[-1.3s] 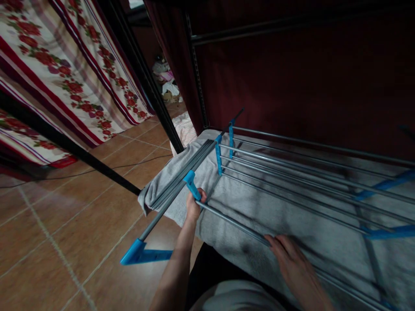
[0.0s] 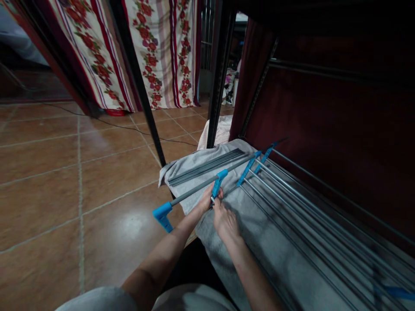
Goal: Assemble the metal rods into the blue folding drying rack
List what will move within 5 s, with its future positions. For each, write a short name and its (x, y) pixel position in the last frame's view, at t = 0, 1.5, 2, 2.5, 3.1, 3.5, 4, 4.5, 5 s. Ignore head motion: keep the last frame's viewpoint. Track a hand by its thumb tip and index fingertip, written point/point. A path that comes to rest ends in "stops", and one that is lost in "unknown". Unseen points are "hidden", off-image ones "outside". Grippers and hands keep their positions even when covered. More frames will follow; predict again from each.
metal rod: (250, 259) (248, 250) (249, 251) (251, 253) (252, 252) (248, 247) (248, 249) (251, 253) (253, 250)
right hand: (220, 208)/(214, 203) (212, 197)/(215, 200) (213, 196)/(215, 199) (217, 198)/(216, 198) (216, 199)/(217, 195) (215, 199)/(217, 196) (215, 200)/(216, 201) (215, 202)/(215, 202) (228, 218)/(229, 214)

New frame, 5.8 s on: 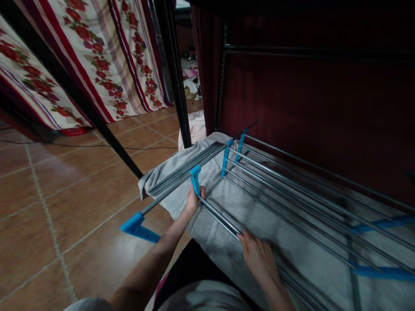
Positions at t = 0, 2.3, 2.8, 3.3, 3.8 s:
blue and metal drying rack: (272, 194) (271, 207) (282, 209) (277, 203) (288, 195)
metal rod: (252, 243) (263, 248) stops
left hand: (197, 183)/(203, 198) (205, 201)/(199, 199) (204, 196)/(202, 195) (210, 195)/(209, 194) (217, 186)/(215, 186)
right hand: (241, 237)/(241, 241) (269, 307)/(271, 285) outside unknown

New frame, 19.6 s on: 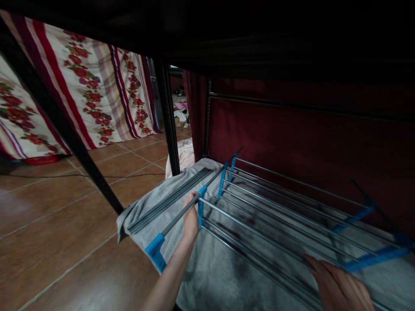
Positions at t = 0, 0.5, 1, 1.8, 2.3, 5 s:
metal rod: (269, 238) (269, 242) (266, 237) (264, 234) (265, 236) (263, 231)
right hand: (318, 280)/(307, 260) (302, 277)/(289, 264) (207, 203)/(204, 200) (205, 202)/(204, 201) (206, 201)/(204, 198) (257, 231)/(264, 233)

